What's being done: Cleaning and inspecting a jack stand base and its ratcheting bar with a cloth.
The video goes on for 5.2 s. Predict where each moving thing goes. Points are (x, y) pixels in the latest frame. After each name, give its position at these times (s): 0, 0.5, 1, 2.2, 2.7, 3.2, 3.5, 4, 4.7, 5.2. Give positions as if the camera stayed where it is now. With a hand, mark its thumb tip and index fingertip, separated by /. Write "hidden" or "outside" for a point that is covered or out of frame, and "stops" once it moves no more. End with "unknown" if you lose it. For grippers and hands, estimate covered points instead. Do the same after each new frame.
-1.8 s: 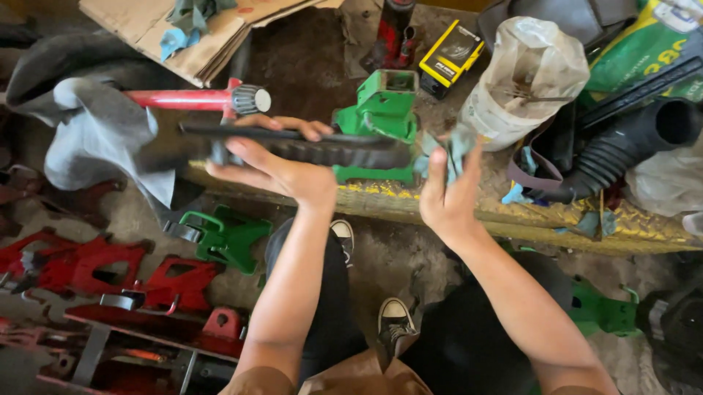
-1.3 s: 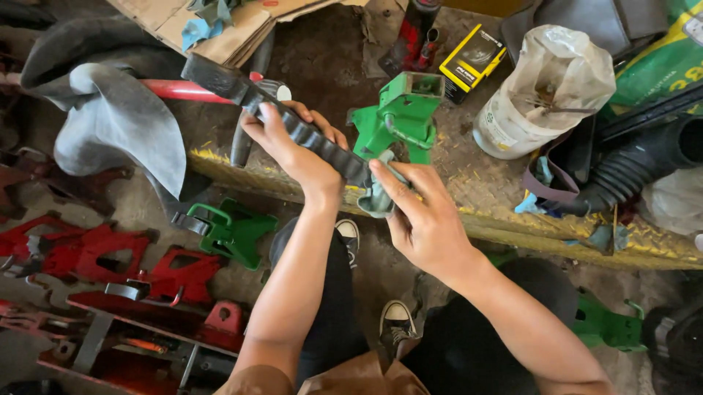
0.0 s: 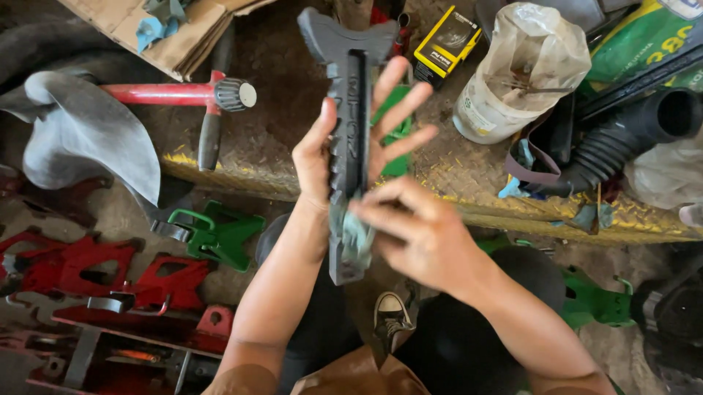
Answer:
dark gray toothed ratchet bar: (349, 137) (387, 166) (394, 176) (340, 147) (287, 157) (319, 163) (384, 187) (446, 169) (399, 146) (372, 146)
light blue-green cleaning cloth: (357, 236) (402, 168) (484, 75) (398, 102) (362, 123) (401, 111) (466, 96) (499, 121) (416, 145) (386, 186)
left hand: (326, 100)/(375, 56) (384, 129)/(414, 114) (392, 138)/(430, 93) (346, 183)/(315, 119) (301, 188)/(261, 124) (307, 172)/(334, 188) (377, 156)/(418, 185) (446, 149)/(466, 138) (393, 139)/(394, 117) (353, 122)/(372, 116)
right hand: (377, 232)/(354, 206) (434, 153)/(423, 127) (504, 74)/(529, 57) (379, 150)/(392, 88) (351, 157)/(344, 123) (385, 156)/(399, 110) (441, 136)/(473, 87) (481, 120)/(503, 101) (417, 165)/(418, 142) (389, 205)/(387, 185)

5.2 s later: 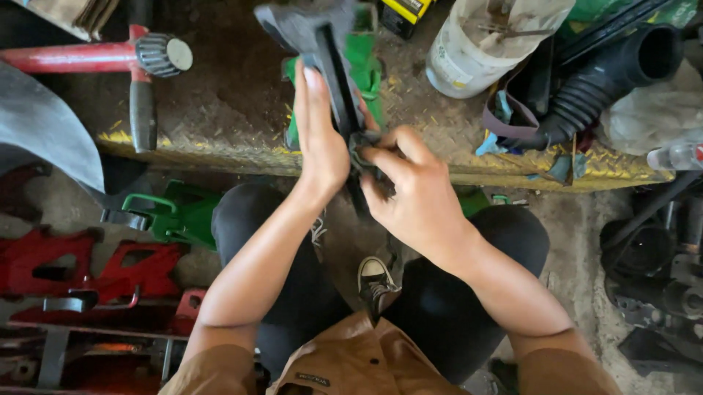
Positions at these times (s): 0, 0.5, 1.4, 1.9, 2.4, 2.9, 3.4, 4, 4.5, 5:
dark gray toothed ratchet bar: (343, 104) (292, 97) (255, 92) (262, 91) (249, 96) (256, 106) (246, 92) (253, 93) (251, 109) (254, 105)
light blue-green cleaning cloth: (364, 151) (358, 182) (365, 176) (354, 177) (345, 163) (433, 109) (356, 141) (367, 136) (369, 163) (350, 191)
left hand: (317, 76)/(340, 67) (239, 68)/(306, 80) (178, 80)/(260, 71) (202, 87)/(278, 77) (202, 114)/(266, 79) (199, 118)/(288, 91) (183, 109)/(256, 74) (183, 93)/(254, 65) (173, 61)/(221, 41) (202, 64)/(235, 41)
right hand: (369, 173)/(364, 151) (369, 205)/(360, 186) (380, 189)/(362, 173) (370, 180)/(346, 159) (357, 172)/(346, 149) (443, 93)/(437, 82) (365, 164)/(345, 148) (377, 147)/(372, 129) (388, 176)/(375, 155) (361, 235)/(355, 233)

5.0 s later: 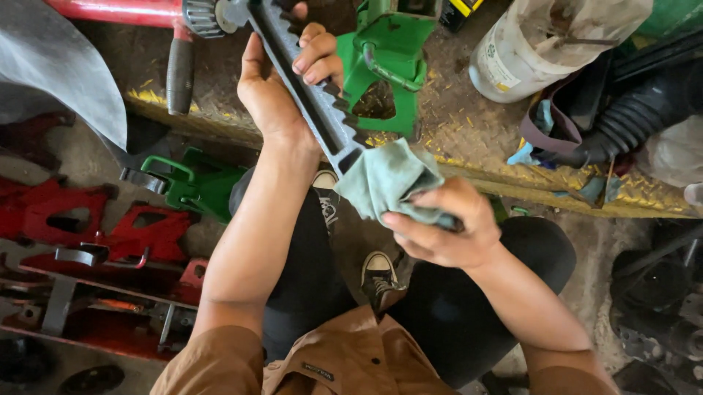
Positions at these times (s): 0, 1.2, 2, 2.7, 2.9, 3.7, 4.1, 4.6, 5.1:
dark gray toothed ratchet bar: (302, 79) (314, 77) (343, 97) (330, 85) (332, 87) (335, 99) (351, 99) (356, 104) (367, 102)
light blue-green cleaning cloth: (390, 181) (383, 183) (388, 211) (408, 178) (420, 165) (427, 168) (413, 185) (434, 159) (424, 157)
left hand: (256, 29)/(295, 9) (248, 25)/(329, 19) (270, 23)/(365, 41) (259, 26)/(353, 24) (262, 28)/(353, 23) (277, 27)/(349, 27) (307, 37)/(374, 36) (311, 35)/(379, 38) (323, 42)/(387, 45)
right hand: (393, 227)/(391, 224) (385, 184)/(369, 157) (389, 223)/(347, 180) (405, 184)/(406, 151) (404, 177)/(417, 145) (434, 176)/(413, 144) (425, 195)/(397, 162) (440, 169)/(430, 132) (426, 159)/(414, 131)

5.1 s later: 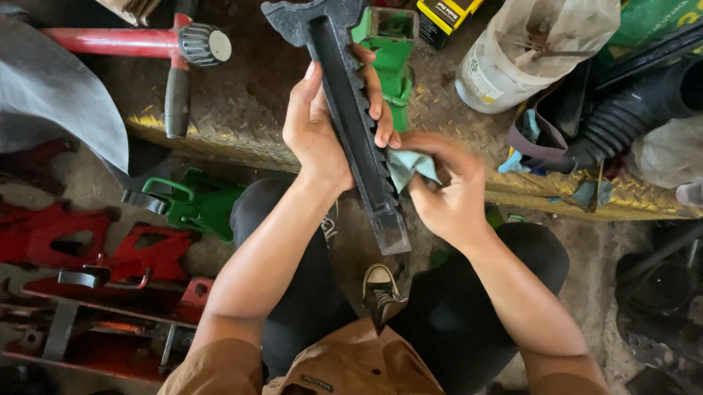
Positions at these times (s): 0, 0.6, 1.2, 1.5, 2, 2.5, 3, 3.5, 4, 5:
dark gray toothed ratchet bar: (351, 118) (354, 114) (354, 117) (363, 123) (364, 121) (376, 122) (383, 129) (388, 128) (381, 120) (391, 129)
light blue-green cleaning cloth: (412, 167) (417, 163) (426, 176) (423, 167) (413, 181) (402, 181) (429, 153) (427, 144) (400, 177) (433, 154)
left hand: (306, 66)/(368, 64) (310, 70)/(368, 56) (319, 77)/(372, 76) (323, 67)/(376, 90) (342, 76)/(382, 96) (359, 85)/(395, 103) (350, 78)/(396, 100) (370, 82)/(408, 107) (360, 77)/(399, 99) (383, 81)/(419, 98)
right hand: (414, 169)/(401, 142) (403, 163)/(404, 145) (429, 174)/(432, 158) (406, 164)/(412, 150) (413, 176)/(419, 160) (409, 179)/(417, 166) (412, 152)/(419, 137) (417, 148)/(415, 134) (417, 176)/(420, 166) (450, 148)/(452, 135)

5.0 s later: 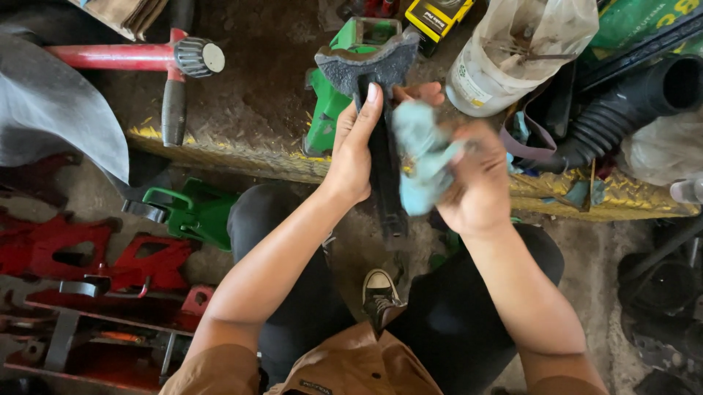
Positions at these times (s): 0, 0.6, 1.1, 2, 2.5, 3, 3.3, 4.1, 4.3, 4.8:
dark gray toothed ratchet bar: (382, 134) (397, 139) (393, 138) (406, 149) (405, 149) (410, 154) stops
light blue-green cleaning cloth: (423, 157) (437, 137) (437, 131) (441, 138) (459, 125) (463, 122) (456, 126) (471, 114) (460, 140) (462, 128)
left hand: (373, 89)/(408, 104) (396, 110)/(411, 125) (387, 104)/(413, 90) (412, 116)/(424, 119) (412, 117)/(425, 118) (424, 126)/(433, 126) (429, 130)/(437, 129) (428, 131)/(435, 136) (429, 135)/(439, 132) (426, 129)/(437, 127)
right hand: (439, 150)/(440, 138) (424, 135)/(428, 123) (442, 128)/(447, 117) (443, 120)/(451, 109) (480, 109)/(488, 98) (472, 115)/(487, 101) (463, 116)/(479, 104) (471, 123)/(486, 106) (460, 137)/(472, 122) (459, 132)/(474, 112)

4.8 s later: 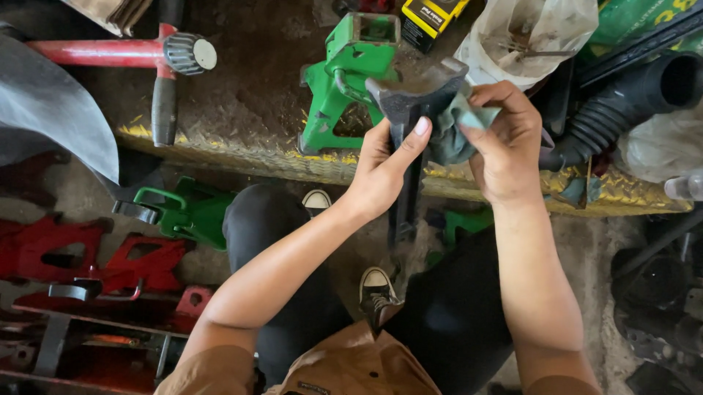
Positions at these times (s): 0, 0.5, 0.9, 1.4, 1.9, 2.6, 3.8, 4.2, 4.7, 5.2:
dark gray toothed ratchet bar: (409, 154) (407, 153) (412, 156) (413, 157) (416, 159) stops
light blue-green cleaning cloth: (459, 126) (453, 127) (470, 115) (474, 108) (484, 110) (494, 98) (485, 96) (463, 100) (449, 113) (456, 110)
left hand: (423, 127)/(434, 125) (420, 124)/(428, 125) (428, 130)/(437, 130) (432, 133)/(440, 132) (435, 136)/(441, 137) (439, 141)/(442, 143) (444, 145)/(454, 138) (445, 144)/(450, 138) (440, 149)/(445, 134) (445, 148)/(450, 141)
right hand: (456, 130)/(470, 110) (455, 123)/(469, 106) (480, 106)/(495, 92) (489, 107)/(504, 97) (498, 110)/(513, 101) (501, 105)/(523, 98) (495, 97)/(492, 90) (472, 104)/(467, 96) (447, 115)/(447, 112) (465, 101)/(463, 95)

